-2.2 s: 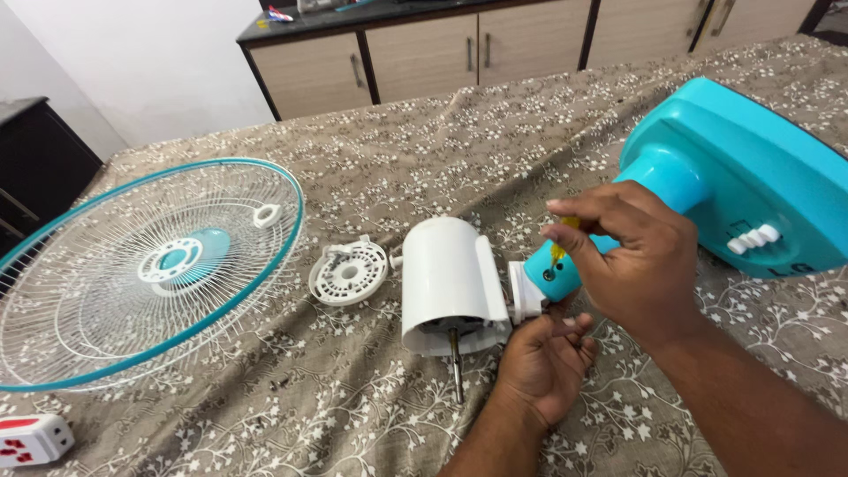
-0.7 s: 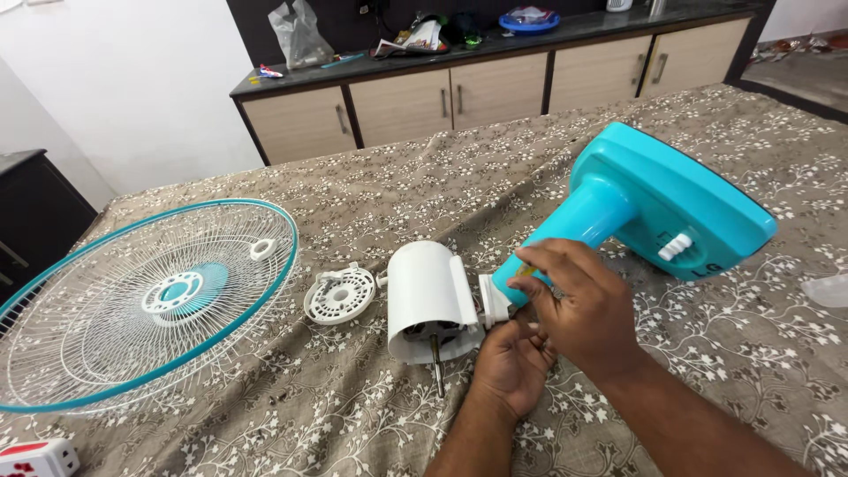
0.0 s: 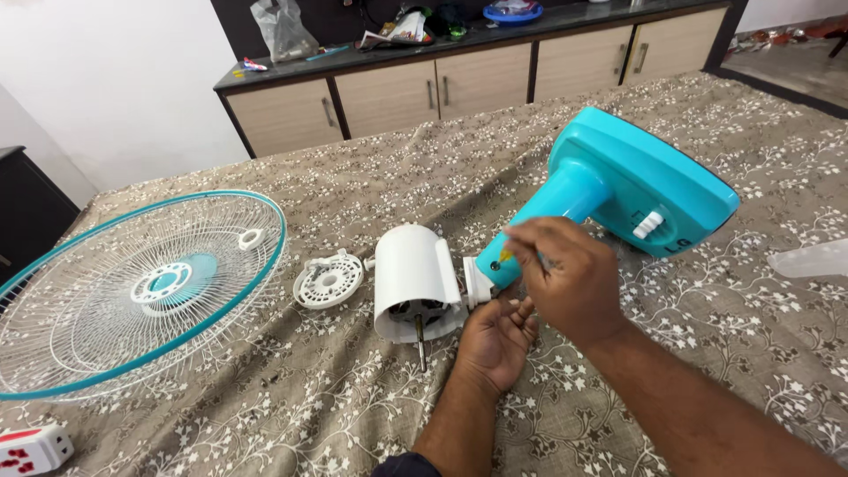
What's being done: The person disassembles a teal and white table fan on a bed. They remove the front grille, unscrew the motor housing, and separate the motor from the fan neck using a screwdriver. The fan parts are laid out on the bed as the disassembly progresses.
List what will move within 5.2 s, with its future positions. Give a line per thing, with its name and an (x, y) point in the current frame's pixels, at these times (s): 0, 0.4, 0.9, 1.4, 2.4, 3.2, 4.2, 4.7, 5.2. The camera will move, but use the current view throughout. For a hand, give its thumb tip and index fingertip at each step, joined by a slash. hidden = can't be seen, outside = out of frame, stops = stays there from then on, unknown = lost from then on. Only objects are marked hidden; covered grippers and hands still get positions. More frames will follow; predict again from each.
right hand: (513, 243)/(516, 223) (508, 246)/(511, 224) (498, 257)/(494, 238) (498, 274)/(493, 268) (496, 262)/(496, 242) (510, 256)/(515, 237) stops

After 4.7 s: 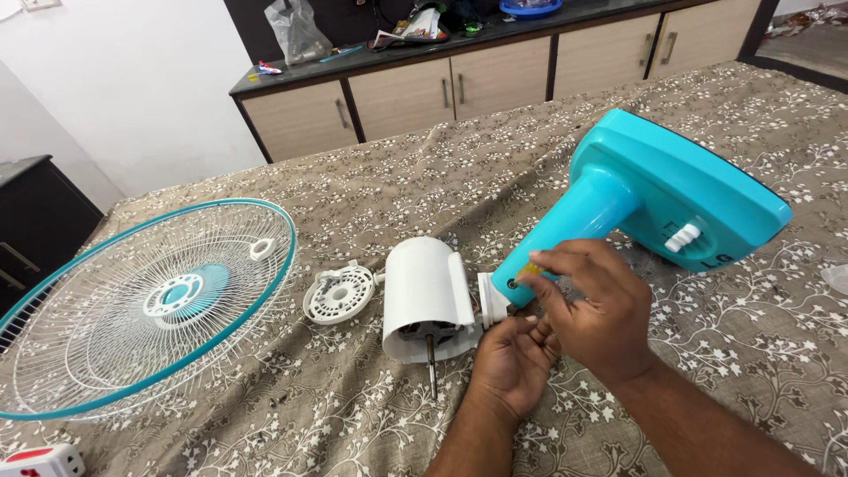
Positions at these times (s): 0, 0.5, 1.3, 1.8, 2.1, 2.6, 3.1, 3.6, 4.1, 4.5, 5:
yellow screwdriver: (530, 270) (532, 269) (530, 274) (563, 300) (578, 313) (599, 330) (601, 349) (602, 339) (579, 262) (544, 258) (544, 259)
right hand: (527, 276)/(538, 253) (528, 271)/(533, 250) (517, 280)/(529, 259) (551, 272)/(542, 258) (554, 283)/(552, 270) (572, 279)/(586, 272) (581, 282)/(575, 281) (594, 303)/(583, 282) (587, 252)/(621, 225) (536, 260)/(565, 237) (535, 259)/(563, 240)

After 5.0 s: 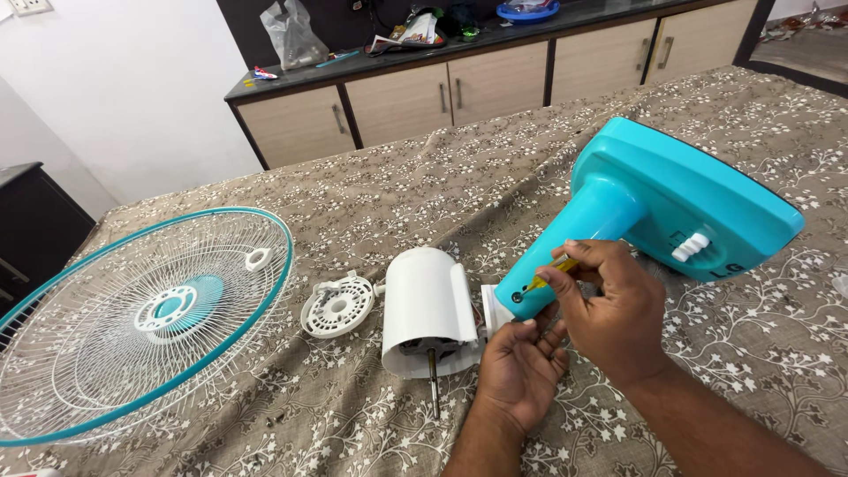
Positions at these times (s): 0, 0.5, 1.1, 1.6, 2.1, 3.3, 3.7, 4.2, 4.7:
yellow screwdriver: (551, 273) (525, 280) (550, 264) (532, 293) hidden (539, 290) (535, 291) (541, 285) (534, 284)
right hand: (542, 272)/(571, 252) (520, 295)/(524, 262) (555, 267)/(555, 243) (537, 301)/(522, 268) (543, 305)/(528, 278) (534, 299)/(538, 269) (532, 297)/(536, 271) (545, 286)/(537, 262) (542, 288)/(536, 266)

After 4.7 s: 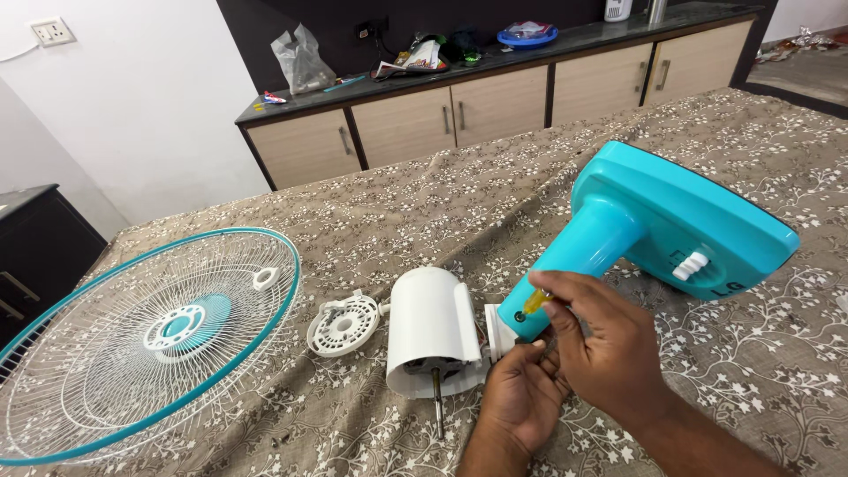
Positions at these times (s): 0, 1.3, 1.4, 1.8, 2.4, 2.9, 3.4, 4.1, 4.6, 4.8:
right hand: (543, 305)/(537, 283) (527, 327)/(524, 299) (532, 332)/(528, 309) (543, 307)/(543, 281) (532, 312)/(535, 284) (542, 307)/(539, 279) (541, 306)/(532, 290) (531, 310)/(540, 284) (526, 310)/(517, 280) (530, 298)/(519, 275)

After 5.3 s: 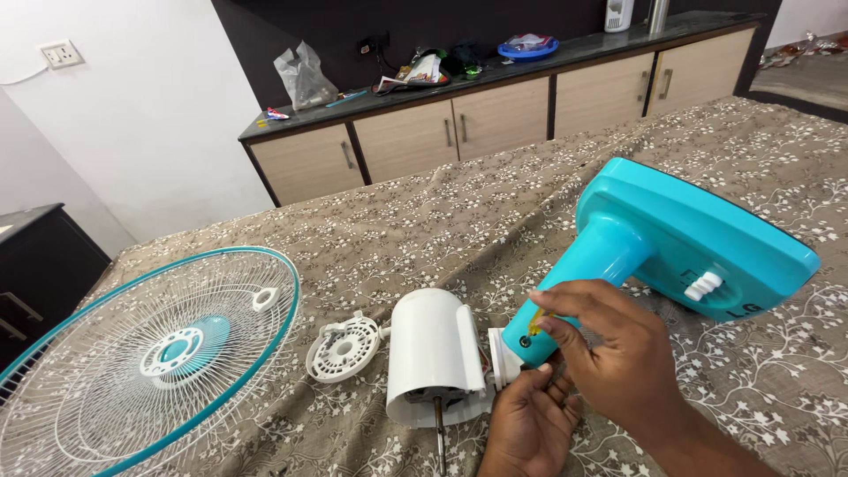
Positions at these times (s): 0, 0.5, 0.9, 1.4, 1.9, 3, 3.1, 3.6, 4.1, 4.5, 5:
yellow screwdriver: (538, 321) (531, 323) (545, 320) hidden hidden (635, 398) (632, 399) (636, 402) (659, 384) (546, 444) outside
long metal bolt: (525, 341) (525, 341) (525, 341) (525, 341) hidden (631, 342) (630, 343) (625, 347) (568, 405) (508, 467) outside
left hand: (540, 368)/(553, 350) (539, 367)/(553, 355) (540, 367)/(550, 346) (499, 349)/(550, 348) (503, 354)/(553, 349) (596, 368)/(549, 376) (593, 360)/(546, 367) (582, 447)/(571, 399) outside outside outside
right hand: (539, 328)/(536, 299) (531, 336)/(533, 306) (557, 316)/(560, 298) (537, 347)/(536, 321) (527, 331)/(532, 319) (638, 328)/(628, 333) (636, 329)/(626, 334) (635, 329)/(626, 333) (635, 337)/(633, 334) outside outside

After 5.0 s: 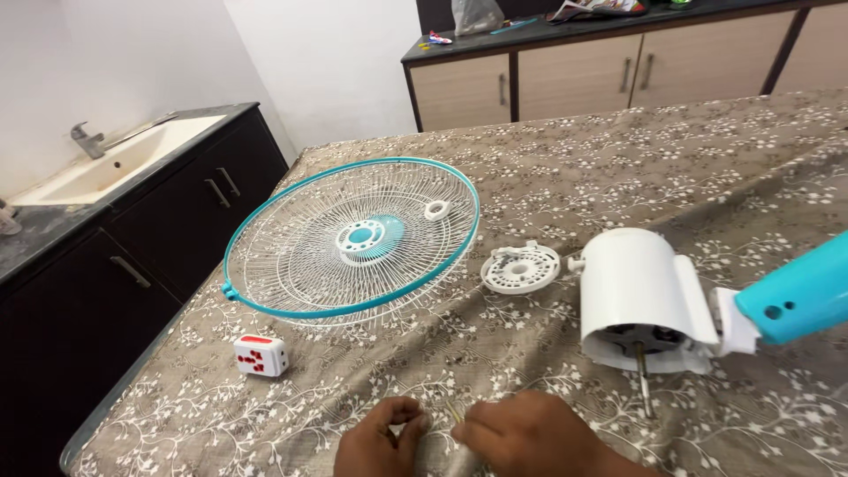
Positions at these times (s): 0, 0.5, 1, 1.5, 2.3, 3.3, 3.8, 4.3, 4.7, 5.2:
yellow screwdriver: (585, 425) (482, 426) (495, 407) (507, 389) stops
teal fan base with neck: (802, 291) (802, 291) (802, 291) (802, 291) outside outside outside outside outside outside
left hand: (422, 423)/(413, 410) (404, 431)/(403, 398) (399, 413)/(387, 395) (391, 408)/(381, 396) (675, 370)/(629, 288) (646, 362)/(609, 297) (639, 357)/(601, 294) (659, 361)/(613, 296) (695, 403)/(627, 300) (698, 408)/(627, 303)
right hand: (480, 451)/(473, 433) (482, 432)/(473, 400) (482, 467)/(475, 454) (584, 451)/(574, 423) (815, 296)/(786, 296) outside/(829, 284) outside/(837, 277) (844, 291)/(833, 285) (833, 295)/(807, 305) (832, 300)/(799, 302)

